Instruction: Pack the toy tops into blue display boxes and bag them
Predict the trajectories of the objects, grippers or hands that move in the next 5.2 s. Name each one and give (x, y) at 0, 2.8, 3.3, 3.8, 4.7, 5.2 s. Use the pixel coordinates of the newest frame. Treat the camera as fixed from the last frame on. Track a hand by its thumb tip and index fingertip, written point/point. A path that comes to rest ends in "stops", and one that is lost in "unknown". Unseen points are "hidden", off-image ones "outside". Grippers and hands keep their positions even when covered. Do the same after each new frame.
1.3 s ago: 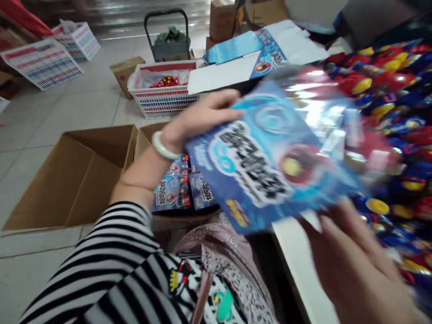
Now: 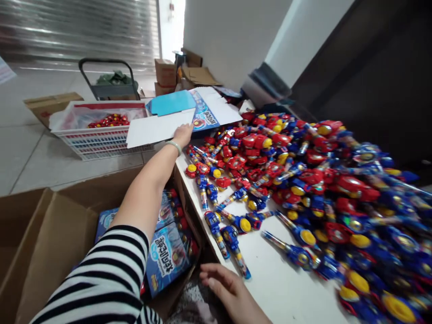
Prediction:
folding blue and white display box: (186, 112) outside outside outside outside outside

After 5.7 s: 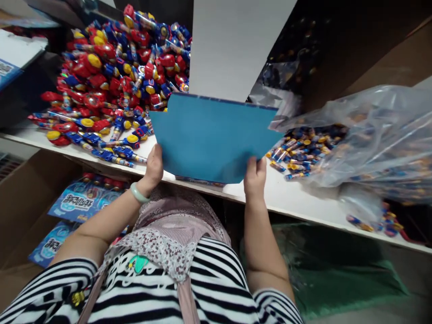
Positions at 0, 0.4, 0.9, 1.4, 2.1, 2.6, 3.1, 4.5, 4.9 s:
folding blue and white display box: (213, 140) (214, 137) (206, 143) (209, 156) (212, 155) stops
red toy top: hidden hidden hidden hidden hidden hidden (167, 73) (184, 121) (195, 122)
red toy top: hidden hidden hidden hidden hidden (136, 90) (140, 89) (152, 129) (156, 126)
right hand: (253, 158)/(247, 151) (250, 152)/(231, 136) (228, 136)/(240, 115) (219, 136)/(221, 134) (168, 98)/(166, 98) (152, 76)/(151, 78) (170, 54)/(171, 53) (191, 119)/(194, 118) (192, 129)/(198, 115)

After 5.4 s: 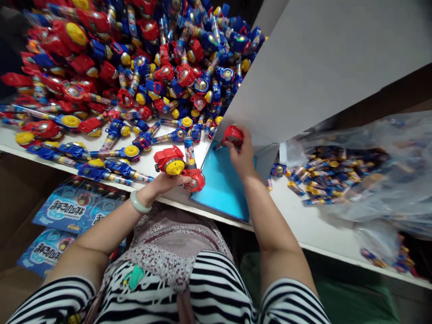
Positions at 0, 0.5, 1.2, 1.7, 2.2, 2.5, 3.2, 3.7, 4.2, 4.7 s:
red toy top: (194, 179) (198, 183) (218, 169) (231, 157) (227, 158) stops
red toy top: (169, 161) (179, 168) (188, 156) (177, 156) (222, 167) (233, 174) (218, 178) stops
blue toy top: (121, 168) (121, 168) (121, 168) (121, 168) (121, 168) (121, 168) (121, 168) (128, 147) (274, 160) (257, 149)
blue toy top: hidden hidden hidden hidden hidden hidden (103, 166) (97, 160) (127, 153) (116, 156)
left hand: (194, 178)/(197, 172) (200, 183)/(194, 181) (211, 173)/(205, 167) (191, 171)/(182, 174) (203, 181)/(208, 169) (132, 161)/(127, 149) (104, 171)/(93, 154) (90, 155)/(88, 149) (135, 165)/(127, 137) (128, 166)/(123, 154)
right hand: (226, 143)/(234, 127) (226, 144)/(231, 127) (217, 172)/(229, 155) (218, 163)/(215, 151) (211, 180)/(236, 150) (227, 181)/(243, 165) (169, 184)/(166, 159) (136, 150)/(136, 127) (265, 162)/(281, 143) (253, 154)/(258, 138)

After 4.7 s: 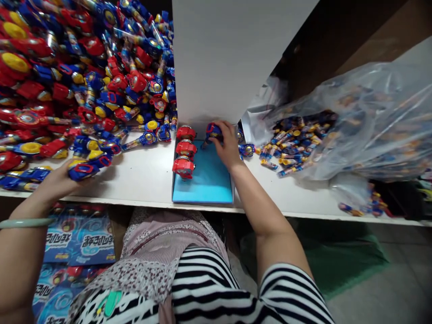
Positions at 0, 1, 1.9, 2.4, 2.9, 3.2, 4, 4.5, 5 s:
blue toy top: (82, 169) (234, 136) (230, 138) stops
blue toy top: (101, 159) (173, 123) (224, 129) (216, 154) (212, 152) stops
blue toy top: hidden hidden (150, 139) (148, 140) (224, 133) (241, 153) (240, 152) (242, 151) (230, 154)
blue toy top: hidden hidden hidden (164, 133) (164, 133) (165, 135) (148, 136) (138, 155) (198, 187)
left hand: (98, 177)/(91, 166) (193, 139)/(184, 133) (220, 151)/(216, 126) (150, 144)/(140, 146) (211, 157)/(209, 137) (168, 129)/(162, 123) (142, 139)/(142, 132) (131, 164)/(137, 143) (198, 198)/(214, 174)
right hand: (213, 139)/(214, 123) (231, 141)/(232, 124) (217, 146)/(231, 108) (208, 160)/(208, 144) unknown

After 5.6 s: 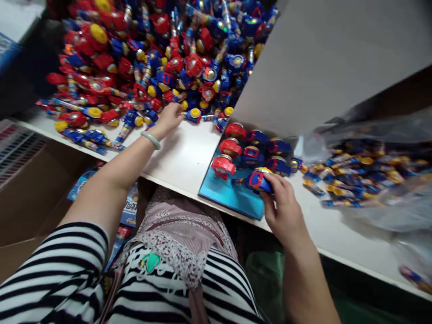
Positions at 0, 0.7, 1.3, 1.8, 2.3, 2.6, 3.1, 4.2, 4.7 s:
blue toy top: (260, 181) (243, 178) stops
red toy top: hidden hidden (184, 150) (224, 191) (221, 194) (221, 190) (211, 184) (213, 189) (213, 189)
red toy top: hidden hidden (186, 100) (183, 104) (182, 104) (163, 112) (158, 152) (107, 135) (163, 133)
blue toy top: hidden hidden hidden hidden hidden hidden hidden (188, 96) (271, 218)
left hand: (184, 115)/(183, 110) (212, 93)/(203, 91) (181, 154)/(181, 143) (181, 111)/(177, 101) (186, 115)/(182, 98) (170, 123)/(164, 104) (155, 164)/(164, 150) (104, 137)/(116, 134) (131, 105)/(172, 117)
right hand: (255, 190)/(258, 169) (237, 185)/(243, 167) (169, 171)/(197, 141) (229, 197)/(226, 182) (222, 198)/(209, 184) (223, 196)/(209, 182) (216, 193)/(201, 180) (197, 101)/(196, 108) (261, 222)/(284, 207)

